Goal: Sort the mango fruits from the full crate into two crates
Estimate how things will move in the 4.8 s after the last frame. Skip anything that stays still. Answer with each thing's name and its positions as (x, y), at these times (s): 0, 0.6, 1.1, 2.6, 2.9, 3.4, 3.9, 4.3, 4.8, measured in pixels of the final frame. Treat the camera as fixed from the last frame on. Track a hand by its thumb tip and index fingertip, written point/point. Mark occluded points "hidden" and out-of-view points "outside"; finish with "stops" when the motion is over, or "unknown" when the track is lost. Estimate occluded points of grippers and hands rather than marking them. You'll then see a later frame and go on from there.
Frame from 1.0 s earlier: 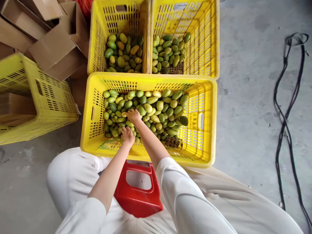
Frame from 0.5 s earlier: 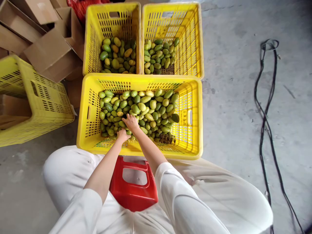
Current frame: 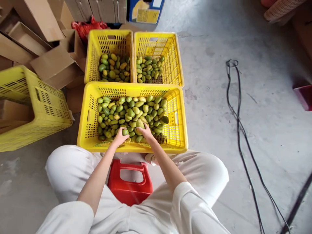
small green mango: (125, 132) (125, 137) (125, 136) (118, 126) (117, 127) (115, 126) (118, 127) (121, 127) (124, 130)
large yellow-green mango: (140, 126) (144, 125) (146, 122) (164, 118) (166, 123) (159, 129) (159, 126) (159, 126) (156, 122)
left hand: (131, 135)/(127, 130) (132, 138)/(125, 135) (131, 133)/(125, 132) (112, 108)/(118, 119) (113, 114)/(119, 120) (118, 118)/(118, 120) (118, 118)/(121, 121) (118, 122)/(123, 118) (121, 125)/(126, 123)
right hand: (136, 126)/(138, 121) (147, 120)/(142, 120) (150, 119)/(146, 116) (167, 120)/(165, 116) (176, 116)/(167, 115) (159, 118)/(153, 119) (164, 124)/(158, 117) (163, 118)/(155, 117) (160, 119)/(152, 118)

